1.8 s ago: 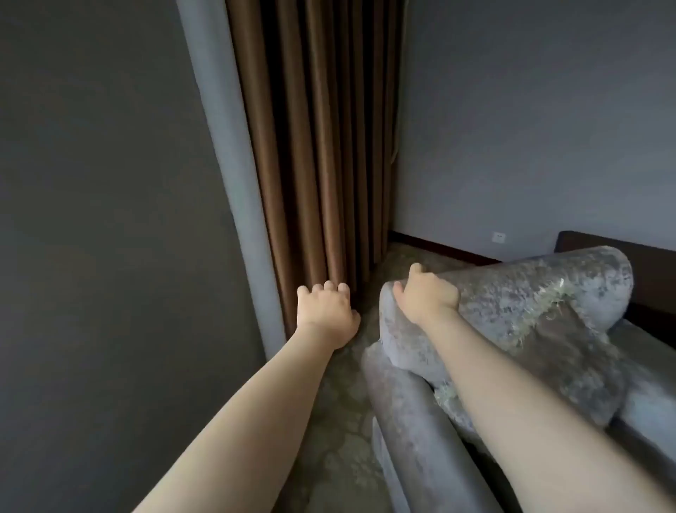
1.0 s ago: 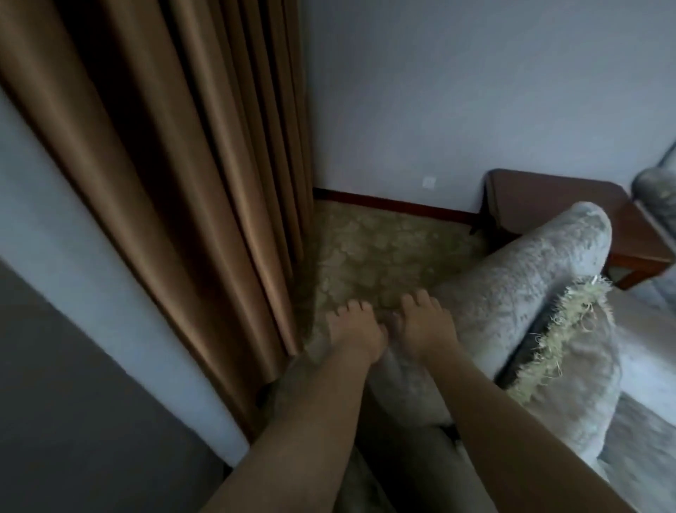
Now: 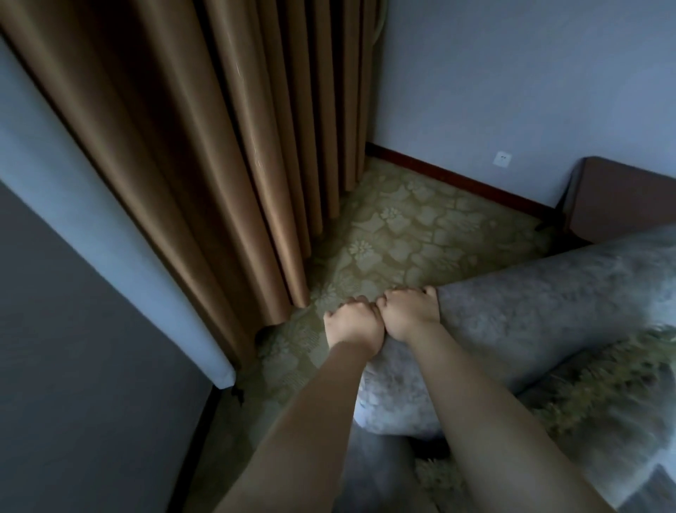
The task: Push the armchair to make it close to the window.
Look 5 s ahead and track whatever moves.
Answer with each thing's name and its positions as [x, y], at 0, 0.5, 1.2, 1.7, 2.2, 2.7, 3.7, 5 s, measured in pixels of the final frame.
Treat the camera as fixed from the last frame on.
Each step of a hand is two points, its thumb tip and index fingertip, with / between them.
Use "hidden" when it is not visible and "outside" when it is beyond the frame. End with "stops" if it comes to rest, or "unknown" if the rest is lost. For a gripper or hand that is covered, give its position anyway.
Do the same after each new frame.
gray velvet armchair: [528, 344] [520, 339] [512, 346] [526, 345] [504, 362] [498, 378] [504, 396] [494, 400]
left hand: [371, 300]/[364, 310] [360, 292]/[356, 302] [357, 289]/[356, 303] [361, 314]/[360, 325] [336, 330]/[335, 340] [338, 328]/[337, 338] [317, 394]/[315, 398] [310, 388]/[309, 397]
right hand: [382, 292]/[385, 302] [370, 282]/[379, 302] [367, 283]/[378, 304] [376, 304]/[382, 311] [349, 327]/[363, 342] [347, 318]/[360, 338] [334, 380]/[344, 378] [331, 376]/[341, 387]

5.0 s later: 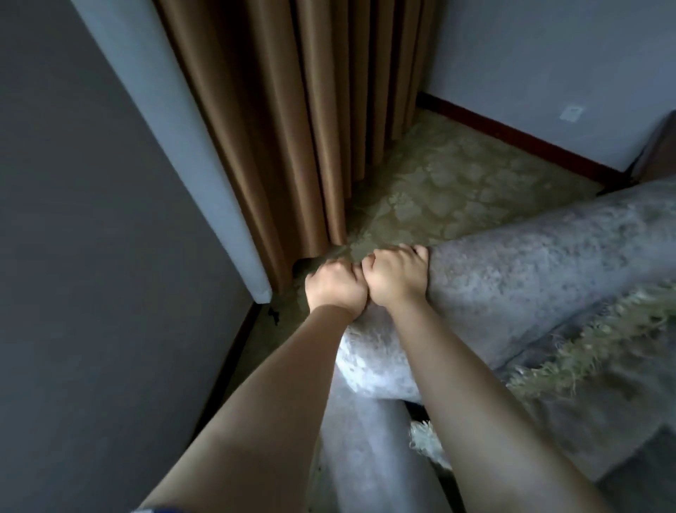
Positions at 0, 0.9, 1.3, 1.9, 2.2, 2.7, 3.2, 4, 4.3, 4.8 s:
gray velvet armchair: [523, 317] [487, 350] [482, 346] [503, 356] [548, 374] [514, 429] [471, 395] [544, 446] [526, 507] [479, 502]
left hand: [352, 260]/[349, 274] [330, 302]/[327, 311] [329, 301]/[330, 311] [330, 302]/[329, 320] [335, 320]/[340, 331] [302, 377]/[305, 379] [300, 365]/[302, 379] [308, 386]/[311, 392] [277, 463]/[282, 473] [270, 451]/[274, 467]
right hand: [371, 254]/[378, 270] [352, 291]/[359, 303] [348, 290]/[358, 305] [349, 295]/[358, 311] [355, 305]/[364, 306] [317, 361]/[335, 354] [322, 349]/[336, 366] [333, 367]/[343, 361] [303, 437]/[317, 418] [297, 428]/[315, 433]

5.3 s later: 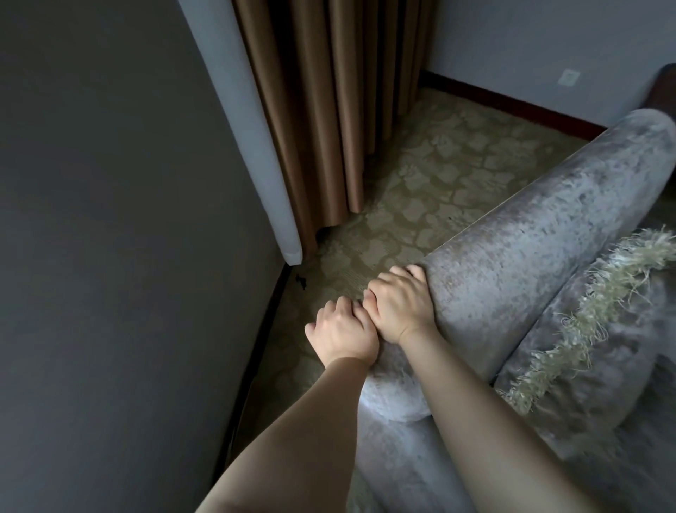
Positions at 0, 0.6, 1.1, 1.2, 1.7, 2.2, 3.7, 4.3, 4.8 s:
gray velvet armchair: [512, 307] [548, 330] [551, 397] [536, 398] [513, 378] [528, 377] [545, 463] [596, 496] outside
left hand: [353, 304]/[353, 317] [365, 314]/[362, 320] [350, 394]/[353, 404] [343, 393]/[345, 402] [341, 383]/[345, 398] [338, 378]/[347, 399] [335, 485]/[343, 496] outside outside
right hand: [368, 288]/[380, 304] [383, 294]/[385, 294] [371, 367]/[376, 363] [364, 367]/[371, 365] [359, 364]/[372, 369] [360, 360]/[371, 368] [356, 454]/[372, 465] [382, 487]/[387, 456] outside

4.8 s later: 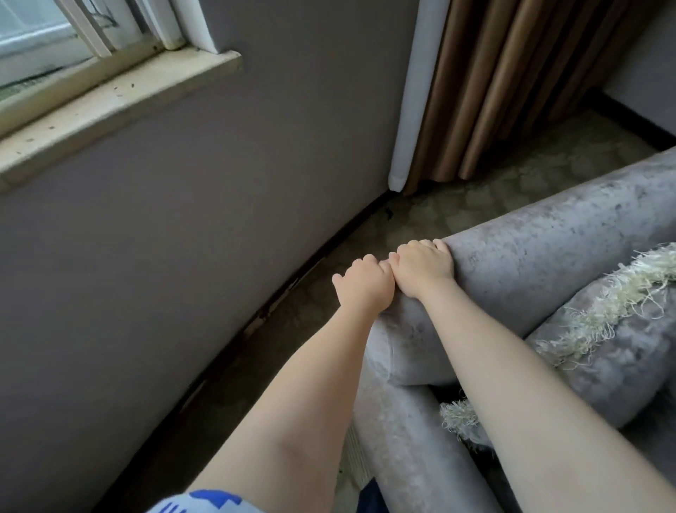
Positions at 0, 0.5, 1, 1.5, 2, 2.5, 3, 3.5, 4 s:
gray velvet armchair: [518, 301] [506, 269] [522, 292] [541, 334] [502, 323] [503, 323] [538, 359] [532, 408] [494, 373]
left hand: [377, 261]/[376, 278] [376, 253]/[372, 271] [375, 254]/[375, 273] [370, 301]/[370, 315] [359, 302]/[354, 325] [359, 298]/[356, 321] [373, 322]/[369, 337] [353, 374]/[354, 391] [345, 357]/[338, 378]
right hand: [395, 250]/[403, 259] [394, 244]/[403, 265] [392, 247]/[399, 256] [390, 286]/[397, 293] [376, 291]/[388, 309] [377, 291]/[387, 306] [388, 305]/[396, 306] [373, 353]/[382, 353] [364, 341]/[375, 353]

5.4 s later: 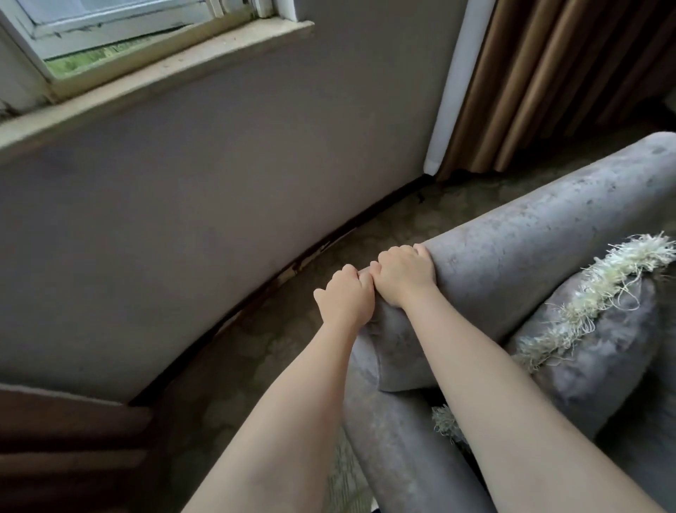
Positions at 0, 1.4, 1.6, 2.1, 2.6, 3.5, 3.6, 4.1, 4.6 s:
gray velvet armchair: [502, 301] [520, 339] [505, 350] [482, 335] [498, 336] [517, 419] [510, 416] [486, 404] [502, 403]
left hand: [357, 271]/[359, 287] [356, 318]/[360, 337] [350, 322]/[349, 340] [347, 321]/[344, 339] [349, 313]/[349, 332] [338, 409]/[348, 424] [333, 402]/[341, 425] [332, 400]/[329, 411] [333, 381]/[332, 402]
right hand: [373, 258]/[383, 266] [373, 305]/[383, 309] [367, 308]/[378, 314] [362, 305]/[376, 318] [364, 306]/[375, 316] [354, 379]/[365, 373] [351, 377]/[363, 375] [346, 377]/[362, 381] [347, 371]/[359, 376]

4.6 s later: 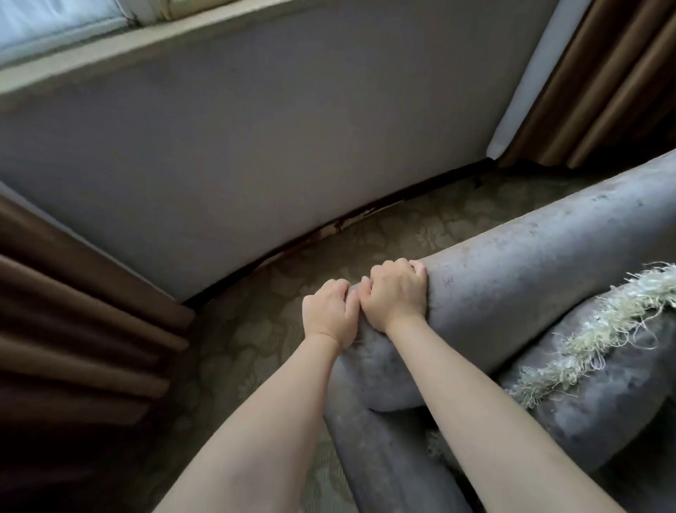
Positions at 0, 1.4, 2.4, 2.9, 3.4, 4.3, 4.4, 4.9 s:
gray velvet armchair: [502, 328] [477, 401] [541, 454] [499, 510] [474, 479] outside outside outside
left hand: [355, 281]/[351, 302] [323, 371]/[319, 381] [324, 434]/[333, 431] [293, 476]/[295, 488] [297, 479]/[295, 479] outside outside outside
right hand: [368, 278]/[378, 289] [341, 358]/[353, 365] [346, 408]/[357, 393] [319, 446]/[339, 445] [318, 446]/[336, 451] outside outside outside

